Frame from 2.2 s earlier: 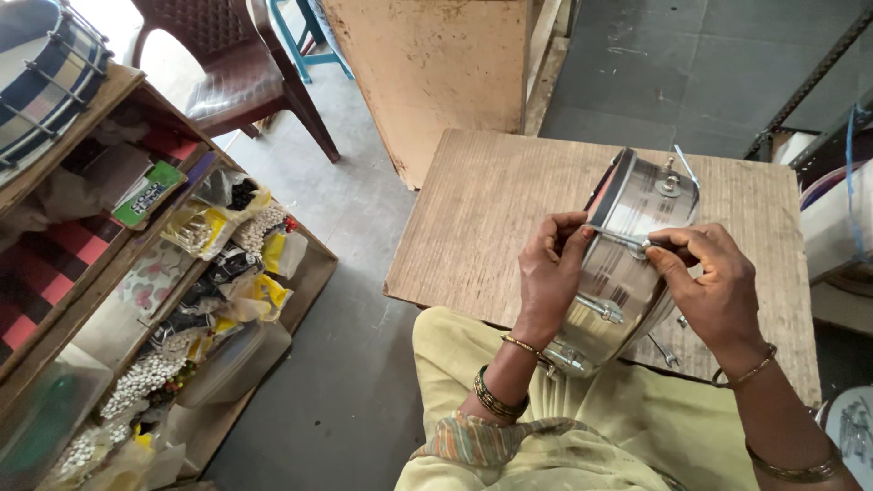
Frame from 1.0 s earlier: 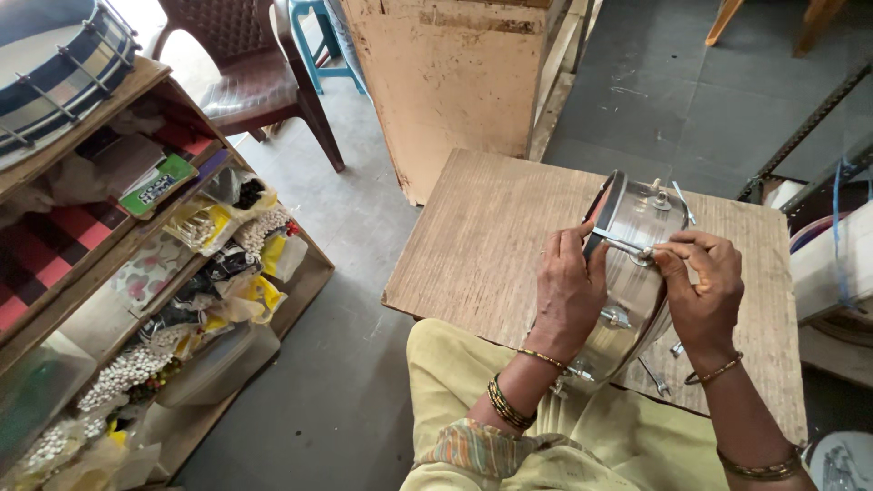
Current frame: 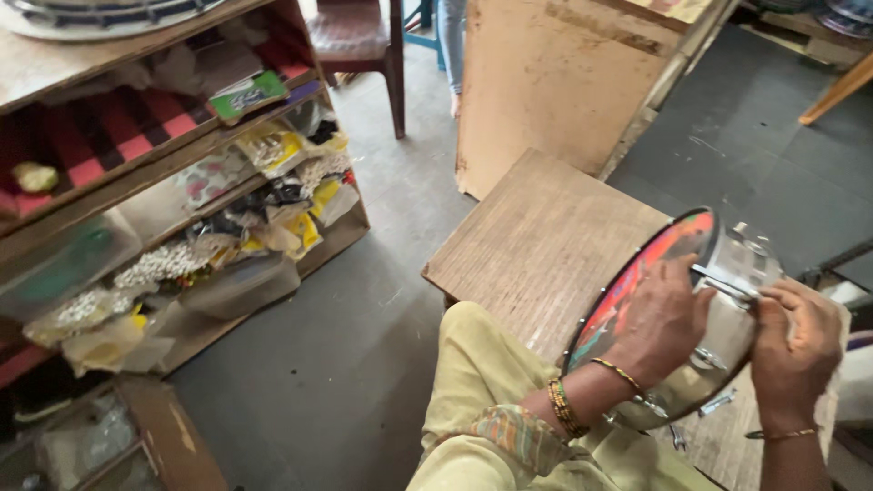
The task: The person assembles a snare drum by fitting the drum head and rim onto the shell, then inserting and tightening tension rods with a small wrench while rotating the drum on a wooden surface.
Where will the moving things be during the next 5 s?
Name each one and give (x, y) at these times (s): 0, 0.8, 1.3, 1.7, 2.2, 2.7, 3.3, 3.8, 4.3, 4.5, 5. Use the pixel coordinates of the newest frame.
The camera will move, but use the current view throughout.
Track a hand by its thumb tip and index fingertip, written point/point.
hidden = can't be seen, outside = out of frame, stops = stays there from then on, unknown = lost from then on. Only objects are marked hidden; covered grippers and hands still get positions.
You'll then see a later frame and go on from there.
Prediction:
steel snare drum: (675, 316) (672, 310) (682, 302) (679, 299) (704, 311) (742, 317) (732, 323) (736, 327) (728, 327) stops
hooked metal tension rod: (723, 282) (731, 285) (735, 279) (734, 277) (752, 298) (735, 290) (724, 291) (731, 294) stops
left hand: (712, 293)/(690, 256) (716, 292)/(694, 255) (721, 287)/(696, 252) (721, 285)/(694, 247) (733, 299)/(707, 262) (717, 294)/(701, 254) stops
right hand: (769, 305)/(767, 309) (770, 306)/(775, 307) (771, 310)/(768, 304) (765, 311)/(741, 301) (802, 321)/(769, 303) (811, 332)/(778, 309) (768, 309)/(767, 306) (772, 316)/(784, 308) (761, 310)/(770, 307) stops

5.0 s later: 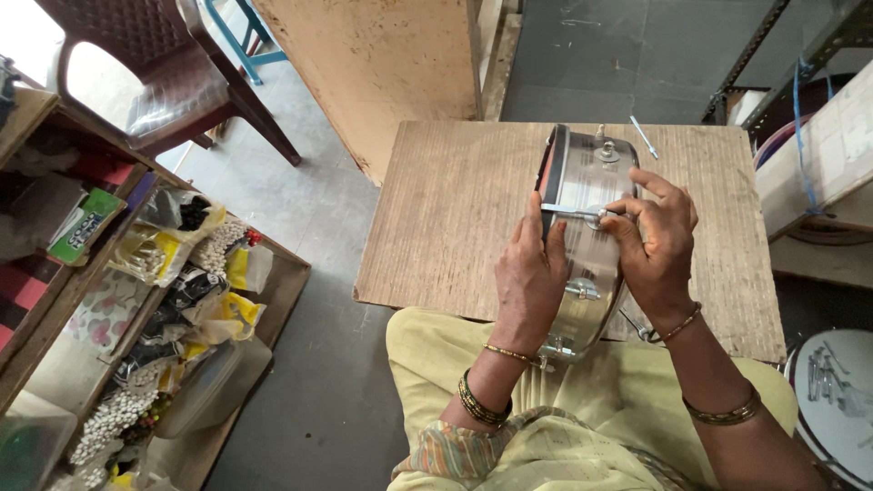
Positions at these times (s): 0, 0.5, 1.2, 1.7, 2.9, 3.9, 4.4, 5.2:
steel snare drum: (584, 245) (581, 245) (583, 234) (570, 238) (526, 246) (553, 249) (556, 241) (546, 243)
hooked metal tension rod: (576, 211) (573, 211) (571, 199) (565, 218) (538, 325) stops
hooked metal tension rod: hidden hidden hidden (667, 264) (667, 264) (667, 264) (665, 266) (664, 289)
left hand: (561, 226)/(534, 189) (562, 223)/(535, 191) (560, 214)/(535, 179) (546, 199)/(524, 172) (502, 192)/(500, 185) (510, 265)/(489, 232) (506, 256)/(486, 224) (500, 259)/(484, 232)
right hand: (600, 219)/(611, 210) (598, 217)/(612, 211) (603, 205)/(610, 197) (585, 222)/(591, 216) (566, 283)/(539, 281) (605, 285)/(593, 288) (646, 293)/(650, 283) (669, 302)/(670, 304)

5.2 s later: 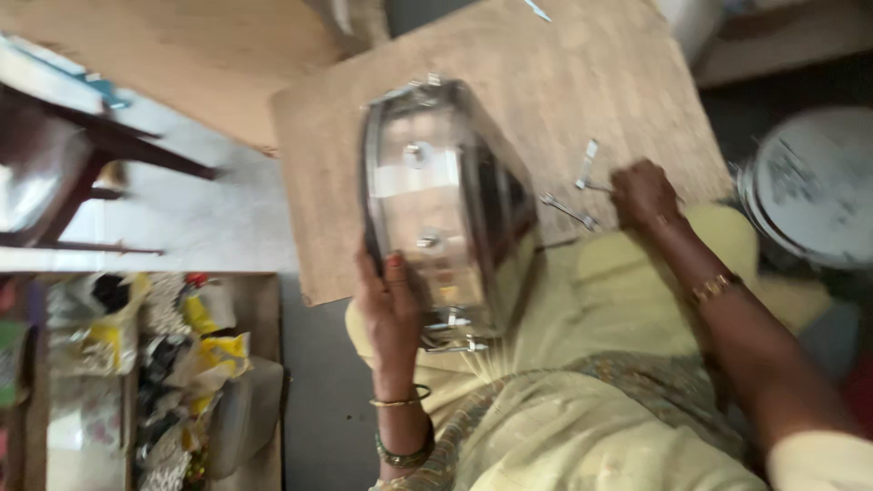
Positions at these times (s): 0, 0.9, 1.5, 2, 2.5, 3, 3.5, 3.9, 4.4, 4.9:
steel snare drum: (443, 215) (467, 236) (450, 233) (448, 231) (445, 233) (449, 229) (446, 225) (447, 228) (436, 231) (448, 229)
hooked metal tension rod: (603, 188) (605, 137) (409, 270) (413, 270) (397, 275) (454, 225) (502, 237) (375, 245) (369, 230) (383, 253)
left hand: (398, 257)/(375, 231) (422, 254)/(397, 224) (417, 247)/(385, 215) (418, 246)/(384, 213) (419, 247)/(381, 213) (421, 247)/(385, 214) (410, 234)/(374, 203) (414, 236)/(377, 205) (409, 238)/(368, 207) (415, 239)/(380, 206)
right hand: (618, 191)/(620, 193) (639, 128)/(641, 127) (469, 241)/(459, 217) (461, 239)/(458, 215) (435, 235)/(436, 216) (491, 197)/(528, 186) (552, 223)/(547, 239) (453, 239)/(434, 227) (440, 245)/(431, 222) (465, 223)/(438, 222)

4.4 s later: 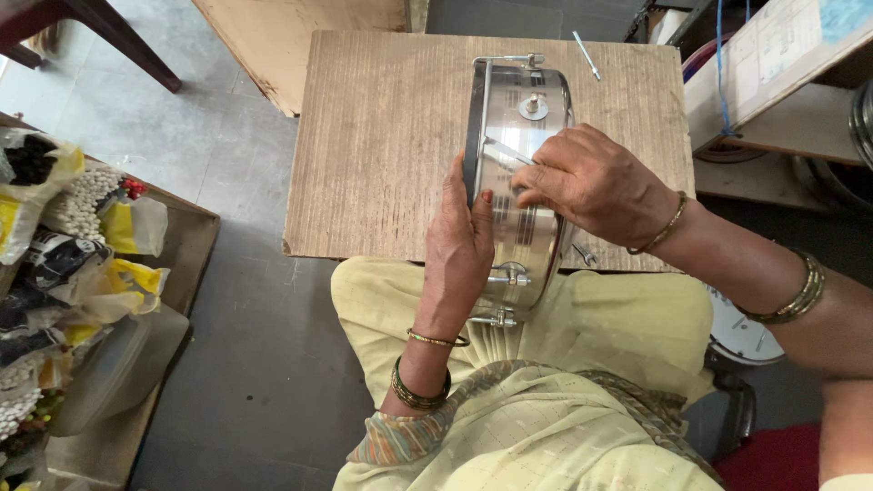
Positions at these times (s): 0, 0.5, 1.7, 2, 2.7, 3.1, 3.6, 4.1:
steel snare drum: (518, 194) (523, 198) (525, 192) (534, 191) (541, 201) (547, 203) (555, 204) (559, 196)
hooked metal tension rod: (511, 153) (500, 184) (570, 161) (594, 158) hidden hidden hidden (594, 152)
left hand: (487, 193)/(458, 148) (487, 197)/(461, 154) (484, 171)/(468, 132) (495, 171)/(476, 132) (509, 174)/(493, 134) (519, 170)/(500, 129) (524, 170)/(508, 127) (530, 169)/(513, 126)
right hand: (521, 207)/(523, 182) (549, 194)/(523, 186) (594, 145)/(565, 136) (610, 165)/(595, 141) (590, 159)/(585, 161) (573, 152)/(572, 145) (570, 143)/(568, 134) (596, 140)/(594, 119)

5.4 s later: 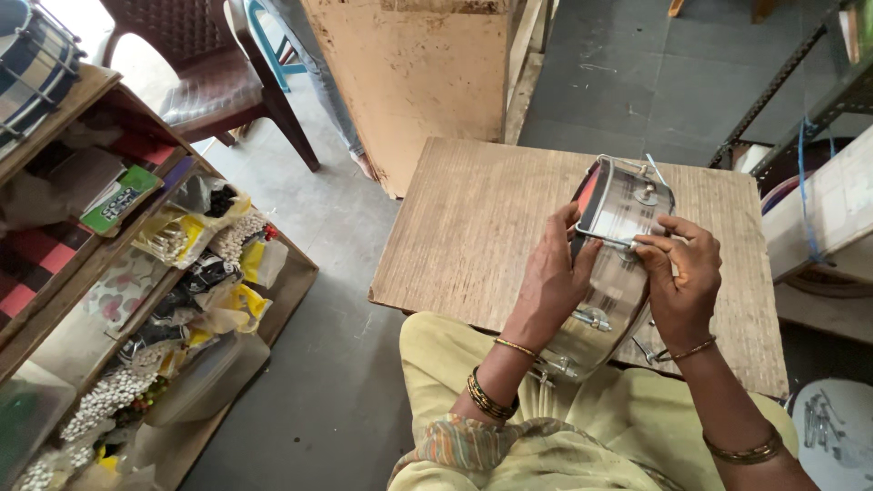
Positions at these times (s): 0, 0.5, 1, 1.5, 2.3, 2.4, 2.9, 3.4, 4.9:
left hand: (596, 241)/(574, 203) (589, 234)/(577, 217) (586, 230)/(573, 221) (586, 226)/(574, 218) (571, 224)/(571, 215) (567, 222)/(571, 214) (585, 228)/(580, 212) (582, 225)/(576, 216) (569, 230)/(573, 215)

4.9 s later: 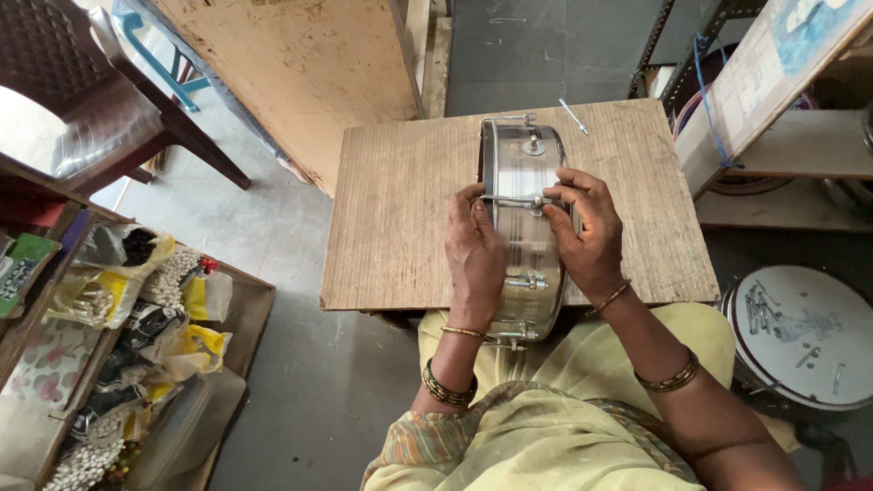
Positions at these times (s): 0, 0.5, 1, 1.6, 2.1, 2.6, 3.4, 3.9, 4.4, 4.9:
hooked metal tension rod: (514, 200) (516, 202) (502, 213) (497, 209) (507, 207) stops
left hand: (480, 203)/(482, 188) (478, 206)/(482, 193) (466, 212)/(472, 204) (489, 219)/(453, 185) (496, 218)/(467, 182) (501, 214)/(472, 178) (507, 223)/(474, 186) (505, 225)/(471, 189) stops
right hand: (546, 208)/(551, 193) (549, 208)/(551, 192) (544, 209)/(542, 195) (529, 209)/(533, 194) (539, 203)/(544, 194) (539, 205)/(544, 193) (540, 214)/(548, 196) (542, 214)/(547, 206) (540, 211)/(545, 204) (535, 209)/(544, 196)

